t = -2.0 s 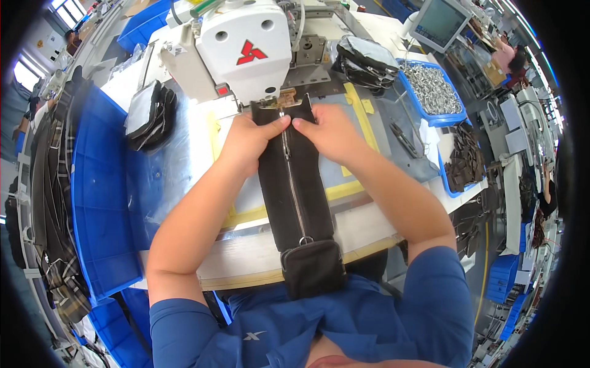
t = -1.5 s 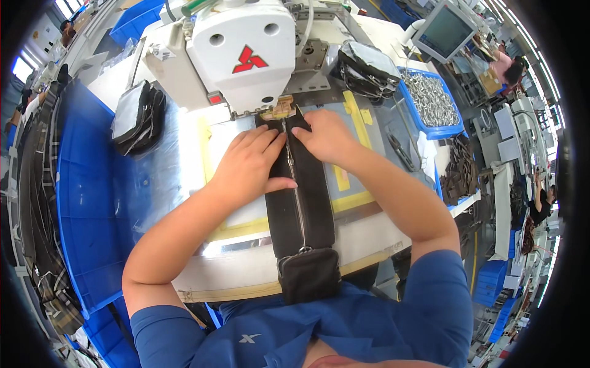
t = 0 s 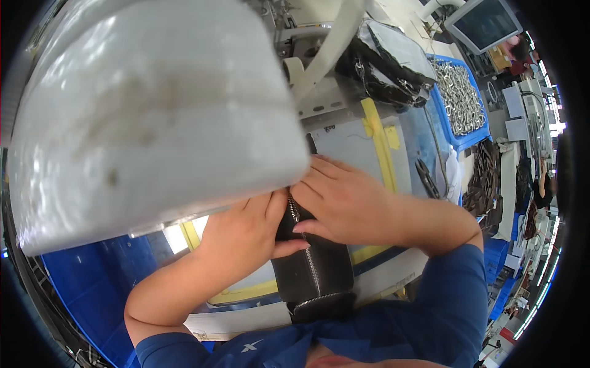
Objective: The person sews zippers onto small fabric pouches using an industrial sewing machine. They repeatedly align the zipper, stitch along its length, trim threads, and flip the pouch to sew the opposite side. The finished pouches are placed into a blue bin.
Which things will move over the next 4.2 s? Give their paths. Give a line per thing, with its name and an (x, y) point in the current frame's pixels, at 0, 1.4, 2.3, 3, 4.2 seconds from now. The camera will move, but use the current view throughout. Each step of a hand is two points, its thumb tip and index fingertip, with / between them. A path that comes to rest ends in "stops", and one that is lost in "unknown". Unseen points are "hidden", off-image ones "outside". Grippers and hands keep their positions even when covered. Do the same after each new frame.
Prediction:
small brown leather tab: hidden hidden (465, 146) (306, 154) hidden
left hand: (297, 247)/(280, 180) (292, 247)/(278, 178) (286, 235)/(280, 168) (301, 240)/(293, 188) (302, 241)/(295, 201)
right hand: (301, 228)/(294, 183) (298, 226)/(290, 182) (461, 149)/(465, 149) (316, 165)/(307, 150) (304, 185)/(295, 170)

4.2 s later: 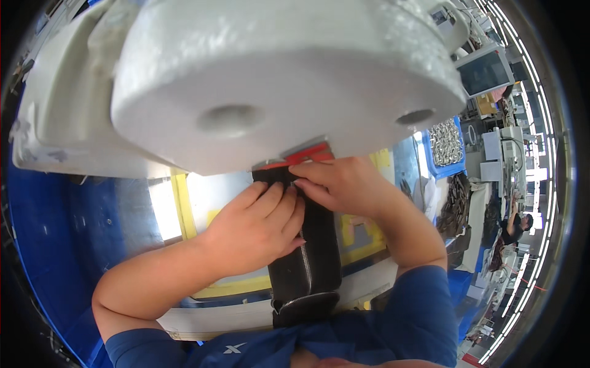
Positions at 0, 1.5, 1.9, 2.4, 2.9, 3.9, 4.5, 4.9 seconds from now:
black zippered strap with end pouch: (305, 244) (287, 248) (287, 250) (286, 249) (284, 251) (287, 238) (297, 237) (303, 238)
left hand: (296, 240)/(297, 201) (279, 239)/(262, 179) (280, 243)/(261, 180) (280, 242)/(261, 179) (279, 242)/(258, 182) (271, 248)/(266, 174) (283, 232)/(280, 185) (286, 237)/(291, 199)
right hand: (306, 187)/(300, 172) (292, 183)/(286, 173) (296, 184)/(294, 178) (293, 185)/(289, 177) (286, 180)/(278, 169) (293, 190)/(286, 179) (432, 139)/(432, 135) (437, 138)/(437, 136)

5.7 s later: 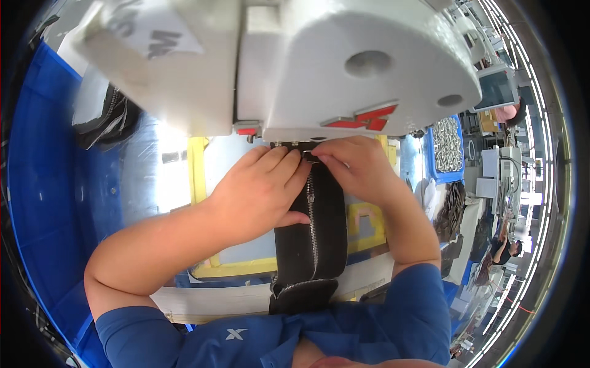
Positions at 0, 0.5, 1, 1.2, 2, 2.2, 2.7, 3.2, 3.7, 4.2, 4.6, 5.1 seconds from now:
black zippered strap with end pouch: (312, 225) (312, 230) (312, 230) (311, 229) (311, 224) (293, 222) (290, 222) (288, 225) (286, 228) (286, 226) (285, 238) (285, 235)
silver metal clasp: (309, 154) (309, 152) (315, 153) (313, 157) (308, 149) (290, 147) hidden hidden hidden hidden hidden hidden
left hand: (300, 217)/(305, 165) (300, 225)/(303, 164) (304, 223)/(304, 162) (302, 223)/(300, 163) (301, 206)/(299, 159) (287, 192)/(276, 153) (289, 192)/(275, 160) (289, 202)/(275, 155) (285, 213)/(276, 152) (291, 237)/(272, 151) (288, 233)/(271, 146) (285, 221)/(275, 147)
right hand: (323, 159)/(318, 151) (318, 148)/(318, 141) (322, 162)/(317, 149) (319, 168)/(315, 152) (317, 162)/(314, 146) (300, 156)/(297, 144) (298, 157)/(299, 153) (300, 167)/(301, 155) (288, 189)/(297, 153) (284, 205)/(295, 152) (283, 199)/(295, 146) (285, 197)/(296, 143)

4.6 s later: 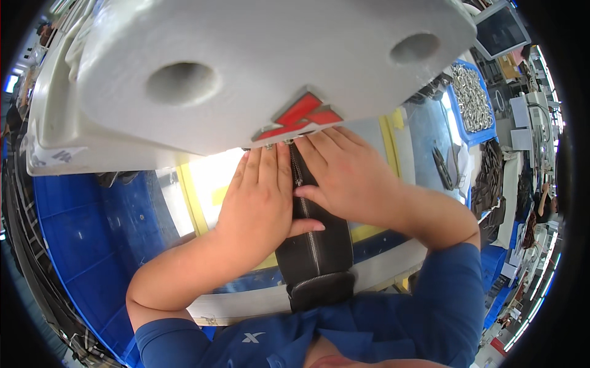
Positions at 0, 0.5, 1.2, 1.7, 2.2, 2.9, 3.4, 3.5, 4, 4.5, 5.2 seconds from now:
black zippered strap with end pouch: (311, 235) (311, 231) (311, 230) (314, 215) (314, 218) (321, 271) stops
small pouch with grey lining: hidden hidden (426, 50) (426, 50) (417, 44) (302, 216) (307, 221) (307, 223) (307, 229) (307, 229) (302, 233)
left hand: (315, 228)/(278, 144) (309, 216)/(282, 144) (310, 221)/(279, 138) (288, 232)/(272, 143) (277, 185)/(265, 159) (281, 189)/(274, 156) (275, 183)/(274, 176) (277, 185)/(272, 181) (281, 190)/(282, 182) stops
right hand: (302, 195)/(303, 138) (303, 193)/(303, 135) (299, 193)/(302, 146) (321, 211)/(328, 208) (450, 65)/(443, 58) (357, 210)/(350, 201) (319, 179)/(316, 171) (314, 184)/(313, 175) (310, 192)/(311, 184) (308, 192)/(308, 184) (307, 188)/(306, 183)

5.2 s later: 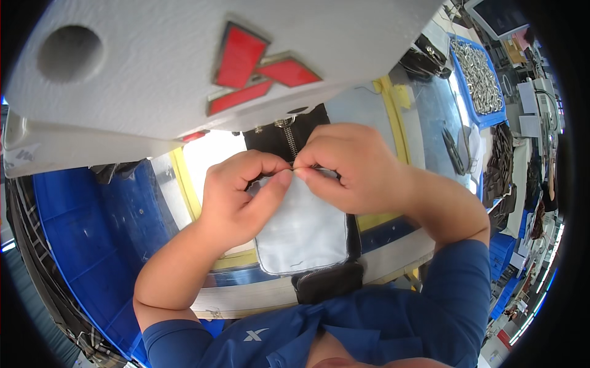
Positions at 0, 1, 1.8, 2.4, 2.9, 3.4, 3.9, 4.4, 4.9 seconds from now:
small pouch with grey lining: (302, 223) (305, 221) (303, 222) (302, 205) (300, 160) (289, 155) (295, 153) (300, 150) (300, 150)
left hand: (282, 179)/(282, 171) (287, 185)/(287, 180) (285, 186)/(286, 177) (273, 155)/(265, 151) (245, 130)/(240, 116) (244, 120)/(235, 106) (247, 122)/(243, 105) (246, 126)/(243, 110) (244, 128)/(241, 110)
right hand: (307, 174)/(306, 168) (306, 184)/(308, 179) (304, 174)/(306, 173) (302, 148)/(306, 143) (299, 107)/(309, 105) (286, 105)/(300, 102) (297, 105)/(297, 101) (299, 101)/(311, 100) (303, 101)/(313, 102)

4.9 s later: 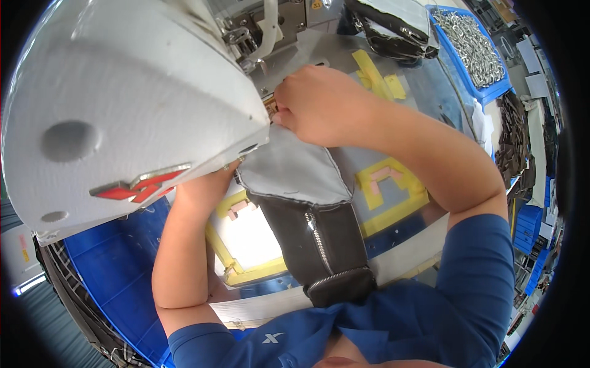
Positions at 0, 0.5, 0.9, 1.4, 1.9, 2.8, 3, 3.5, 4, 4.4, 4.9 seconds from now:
black zippered strap with end pouch: (311, 224) (311, 224) (311, 224) (311, 224) (311, 224) (311, 224) (311, 224) (311, 224) (311, 224) (319, 230) (333, 228)
small pouch with grey lining: (291, 166) (297, 164) (293, 167) (296, 176) (295, 168) (284, 173) (284, 172) (294, 170) (297, 165) (283, 166) (311, 148)
left hand: (238, 152)/(231, 136) (240, 148)/(232, 135) (228, 154)/(229, 145) (309, 234)/(274, 202) (306, 224)/(279, 206) (294, 230)/(271, 209) (292, 232)/(270, 211) (297, 237)/(285, 199) (321, 252)/(318, 217) (312, 314)/(326, 304) (321, 310)/(332, 306)
right hand: (286, 117)/(297, 115) (288, 118)/(301, 113) (285, 120)/(295, 116) (290, 117)/(295, 112) (311, 112)/(297, 106) (289, 125)/(281, 110) (290, 122)/(284, 108) (309, 115)/(302, 106) (296, 109)/(283, 97) (324, 216)/(317, 185) (343, 174)/(346, 164)

